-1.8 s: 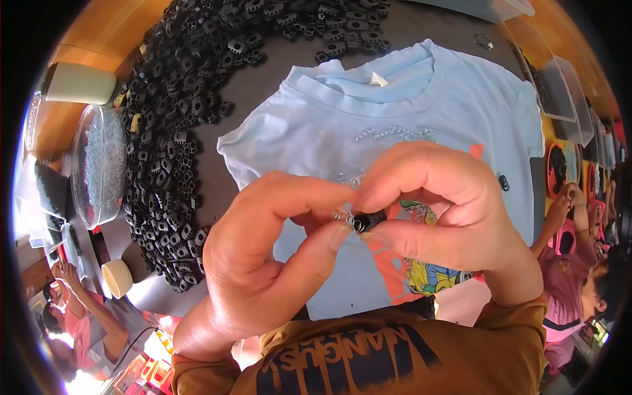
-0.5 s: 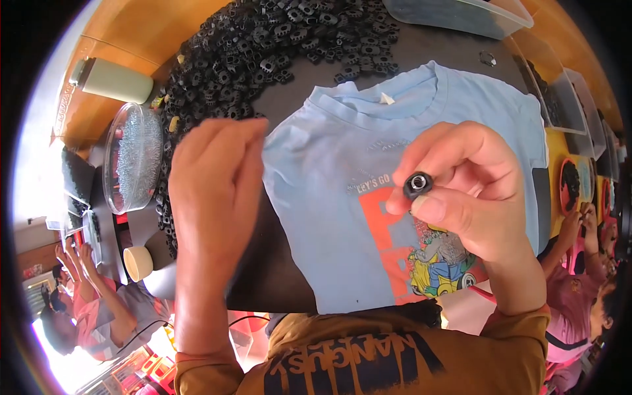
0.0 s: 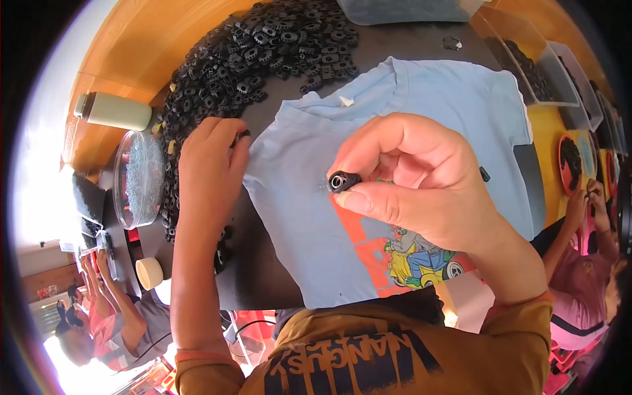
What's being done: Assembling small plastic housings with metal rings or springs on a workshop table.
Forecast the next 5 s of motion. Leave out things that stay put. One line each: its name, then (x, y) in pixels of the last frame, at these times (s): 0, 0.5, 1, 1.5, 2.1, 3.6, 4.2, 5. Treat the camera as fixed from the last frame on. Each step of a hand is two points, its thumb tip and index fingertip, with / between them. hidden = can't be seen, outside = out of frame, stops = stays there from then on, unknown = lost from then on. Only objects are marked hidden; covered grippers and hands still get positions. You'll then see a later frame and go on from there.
black plastic housing: (344, 182) (335, 184) (330, 197) (334, 195) (332, 200) (332, 195) (339, 202) (339, 201)
small metal spring: (338, 182) (330, 185) (324, 198) hidden hidden hidden hidden hidden
black plastic plunger: (243, 134) (290, 187) (306, 190) (318, 190) (323, 194) (325, 179) (331, 189) hidden
left hand: (243, 143)/(242, 134) (285, 198)/(281, 173) (292, 192)/(300, 178) (311, 202)/(306, 184) (312, 209)/(312, 191) (333, 206)/(321, 162) (345, 209)/(324, 176) (339, 218)/(323, 181)
right hand: (355, 204)/(354, 174) (346, 206)/(343, 177) (342, 217)/(332, 191) (347, 207)/(336, 188) (349, 213)/(341, 198) (343, 187)/(335, 177) (347, 186)/(337, 178) (346, 211)/(338, 189)

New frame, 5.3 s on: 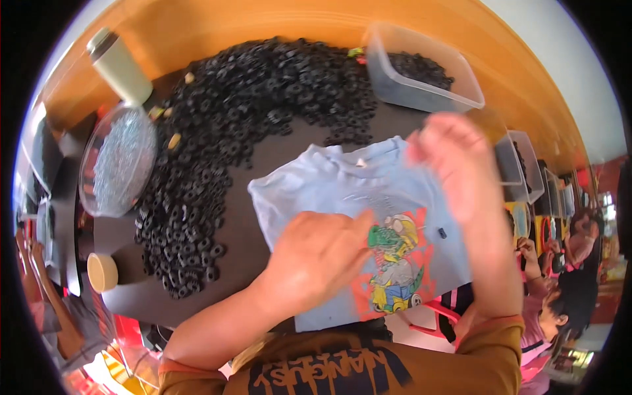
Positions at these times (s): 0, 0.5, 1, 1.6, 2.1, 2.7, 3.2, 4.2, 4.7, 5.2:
black plastic housing: hidden hidden (252, 158) (272, 137) (368, 189) hidden hidden (368, 205) (379, 188) (361, 201)
left hand: (357, 258)/(365, 222) (362, 287)/(370, 271) (370, 295)/(369, 282) (363, 283)/(363, 272) (260, 166)/(254, 163) (247, 149)/(248, 135) (307, 200)/(316, 195) (338, 225)/(332, 218) (334, 203)/(334, 202) (335, 206)/(340, 202)
right hand: (430, 134)/(423, 125) (294, 128)/(297, 111) (258, 166)/(258, 153) (274, 146)/(274, 142) (377, 202)/(361, 175) (405, 175)/(391, 181) (395, 173)/(381, 183) (365, 219)/(363, 205) (388, 185)/(367, 181) (376, 194)/(358, 194)

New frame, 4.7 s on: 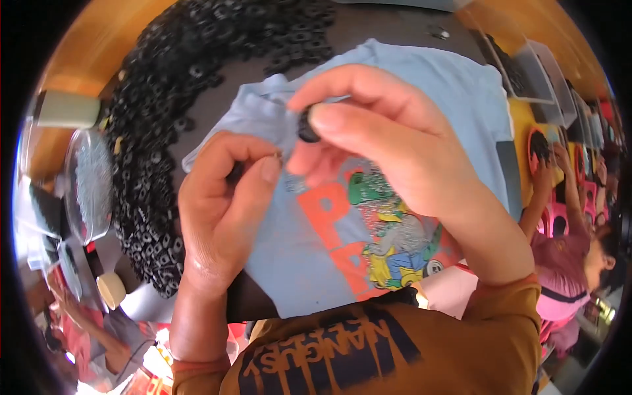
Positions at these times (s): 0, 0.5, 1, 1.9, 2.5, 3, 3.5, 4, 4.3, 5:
black plastic housing: (309, 124) (284, 155) (279, 170) (283, 200) (301, 128) (289, 162) (286, 179) (287, 184) (290, 185) (285, 196)
black plastic plunger: (235, 174) (229, 177) (236, 185) (230, 185) (225, 184) (234, 177) (240, 173) (264, 182) (269, 182) (272, 193)
small metal spring: (278, 155) (270, 166) (272, 175) (287, 146) (298, 125) (284, 162) (281, 180) (279, 184) hidden hidden
left hand: (264, 162)/(267, 160) (251, 173)/(262, 162) (254, 181)/(256, 158) (235, 187)/(257, 179) (203, 199)/(259, 132) (239, 194)/(256, 137) (223, 188)/(239, 151) (251, 195)/(258, 169) (261, 194)/(264, 169) (258, 207)/(270, 185)
right hand: (318, 114)/(291, 117) (301, 136)/(282, 143) (296, 165)/(283, 157) (296, 219)/(289, 200) (309, 158)/(302, 128) (303, 184)/(291, 156) (298, 201)/(291, 174) (294, 206)/(293, 185) (296, 207)/(296, 190) (297, 220)/(297, 203)

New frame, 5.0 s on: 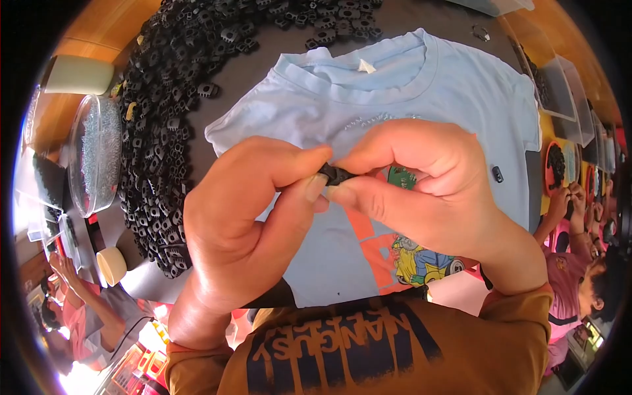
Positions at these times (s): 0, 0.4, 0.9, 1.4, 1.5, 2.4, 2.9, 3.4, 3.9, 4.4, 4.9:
black plastic housing: (339, 176) (342, 170) (362, 129) hidden hidden hidden hidden hidden hidden hidden hidden
black plastic plunger: (325, 171) (338, 155) (355, 114) hidden hidden hidden hidden hidden hidden hidden hidden
black plastic housing: hidden hidden hidden hidden hidden (371, 61) (396, 73) (383, 95) (379, 142) (360, 189) (366, 184)
small metal spring: hidden hidden hidden hidden hidden hidden hidden hidden (346, 173) (313, 156) (329, 158)
left hand: (306, 184)/(325, 161) (324, 195)/(332, 130) (352, 185)/(325, 99) (368, 241)/(373, 215) (375, 254)/(376, 230) (334, 191)/(352, 167) (312, 176)/(329, 157) (320, 181)/(334, 162) (332, 185)/(338, 170) (291, 154)/(299, 138) (312, 170)/(321, 141)
right hand: (348, 203)/(350, 185) (350, 185)/(349, 166) (372, 136)/(371, 128) unknown

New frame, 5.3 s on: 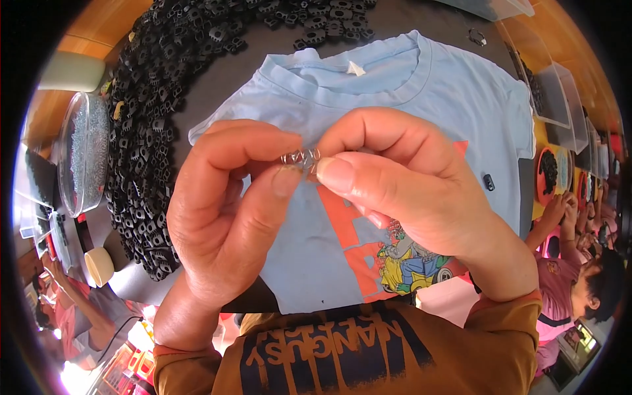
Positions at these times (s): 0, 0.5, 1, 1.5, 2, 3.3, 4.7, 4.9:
black plastic housing: (354, 190) (361, 185) (378, 152) (348, 176) (339, 173) (362, 139) (326, 157) (330, 157)
small metal spring: (298, 158) (309, 168) (302, 165) (295, 162) (318, 169) (351, 140) (322, 155) (327, 156)
left hand: (283, 173)/(280, 144) (287, 166)/(286, 155) (287, 166)/(302, 132) (271, 149)/(283, 144) (291, 176)/(305, 154) (210, 101)/(196, 73) (220, 102)/(219, 87) (241, 119)/(234, 102)
right hand: (335, 170)/(320, 183) (338, 188)/(338, 183) (351, 176)/(348, 168) (328, 206)/(336, 164) (331, 200)/(325, 158) (347, 165)/(357, 125) (336, 186)/(308, 140) (336, 189)/(308, 142)

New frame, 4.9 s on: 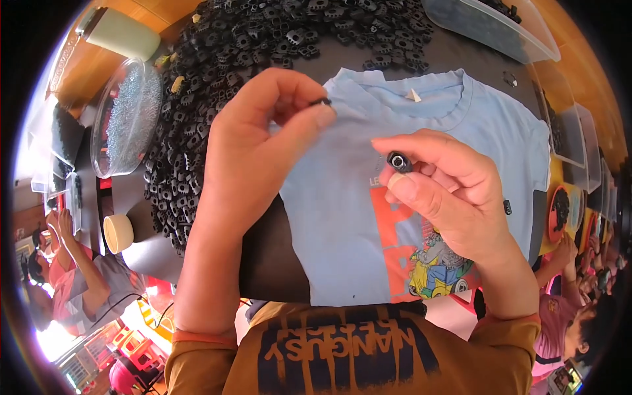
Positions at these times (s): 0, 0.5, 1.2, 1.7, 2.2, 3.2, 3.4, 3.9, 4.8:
black plastic housing: (399, 162) (396, 163) (391, 171) (394, 177) (393, 175) (395, 177) (422, 125) (460, 37) hidden
black plastic plunger: (322, 103) (371, 157) (372, 166) (383, 177) (393, 166) (395, 164) hidden hidden hidden
left hand: (321, 117)/(318, 102) (357, 177)/(373, 139) (364, 171)/(377, 143) (360, 185)/(376, 164) (365, 203)/(393, 143) (372, 186)/(388, 128) (381, 190)/(393, 144) (395, 275)/(426, 251) (405, 297)/(404, 285)
right hand: (401, 187)/(381, 148) (401, 183)/(384, 153) (396, 191)/(380, 160) (395, 195)/(389, 172) (402, 188)/(385, 171) (417, 181)/(391, 169) (411, 177)/(388, 168) (480, 35)/(460, 40) (270, 115)/(254, 101)

